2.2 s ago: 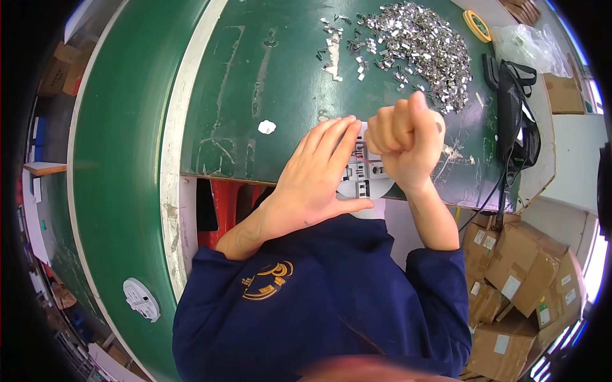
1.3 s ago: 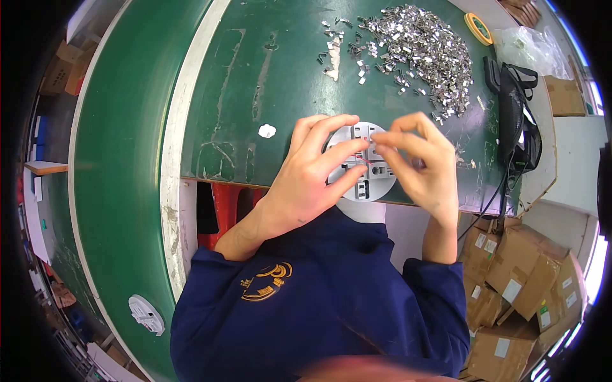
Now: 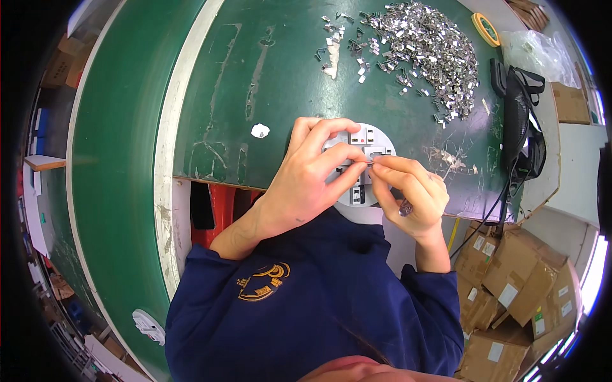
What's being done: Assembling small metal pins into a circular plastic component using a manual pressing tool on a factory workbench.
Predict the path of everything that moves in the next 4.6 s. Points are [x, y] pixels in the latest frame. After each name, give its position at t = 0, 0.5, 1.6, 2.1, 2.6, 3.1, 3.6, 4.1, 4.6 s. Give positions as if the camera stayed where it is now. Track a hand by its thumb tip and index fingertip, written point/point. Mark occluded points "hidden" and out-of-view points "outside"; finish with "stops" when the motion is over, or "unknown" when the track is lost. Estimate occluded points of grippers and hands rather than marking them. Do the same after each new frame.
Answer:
round white plastic socket plate: [358, 164] [358, 164] [358, 166] [359, 167] [339, 159] [108, 135] [114, 183] stops
round white plastic socket plate: hidden hidden hidden [156, 2] [156, 2] [156, 2] [153, 14] outside [345, 76]
screwdriver-like pressing tool: [405, 206] [403, 178] [436, 165] [415, 179] [434, 161] [425, 175] [431, 132] [373, 86] [474, 142]
left hand: [356, 168]/[358, 159] [342, 167]/[345, 158] [354, 196]/[349, 125] [356, 208]/[357, 123] [337, 194]/[328, 111] [152, 98]/[113, 107] [189, 7]/[164, 4] outside/[173, 4] [324, 111]/[310, 103]
right hand: [374, 172]/[379, 167] [370, 166]/[370, 158] [399, 142]/[403, 173] [399, 151]/[395, 188] [459, 143]/[441, 178] [435, 150]/[425, 181] [411, 121]/[409, 117] [367, 88]/[361, 78] [435, 120]/[437, 106]

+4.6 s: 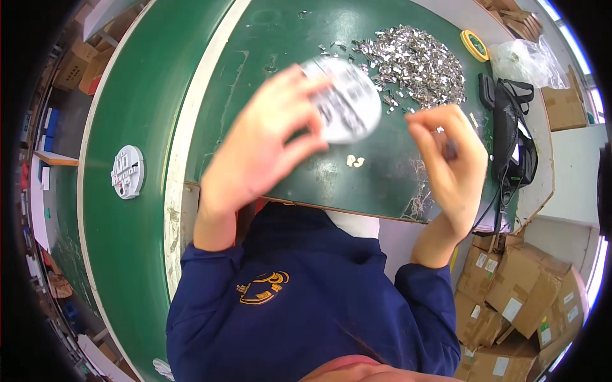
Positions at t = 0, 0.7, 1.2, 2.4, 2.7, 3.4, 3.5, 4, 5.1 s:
round white plastic socket plate: [337, 99] [356, 172] [356, 172] [356, 172] [356, 172] [356, 172] [356, 172] [356, 172] [358, 157]
screwdriver-like pressing tool: [448, 149] [401, 195] [405, 189] [395, 152] [394, 148] [384, 150] [380, 151] [363, 156] [379, 111]
left hand: [315, 130]/[302, 123] [342, 208]/[345, 193] [345, 182]/[349, 169] [348, 150]/[355, 142] [349, 149]/[354, 142] [339, 143]/[344, 134] [339, 142]/[344, 133] [339, 141]/[343, 128] [348, 181]/[349, 108]
right hand: [411, 133]/[412, 120] [362, 196]/[361, 186] [370, 179]/[367, 172] [370, 145]/[372, 139] [368, 141]/[370, 137] [360, 142]/[361, 135] [361, 144]/[362, 137] [359, 144]/[355, 136] [370, 81]/[372, 120]

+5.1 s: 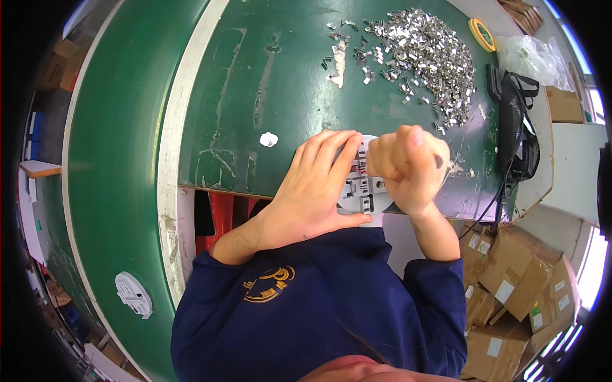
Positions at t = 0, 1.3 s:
screwdriver-like pressing tool: [413, 166] [436, 186]
left hand: [361, 215]/[359, 136] [365, 176]/[372, 167]
right hand: [403, 125]/[402, 172] [390, 178]/[391, 169]

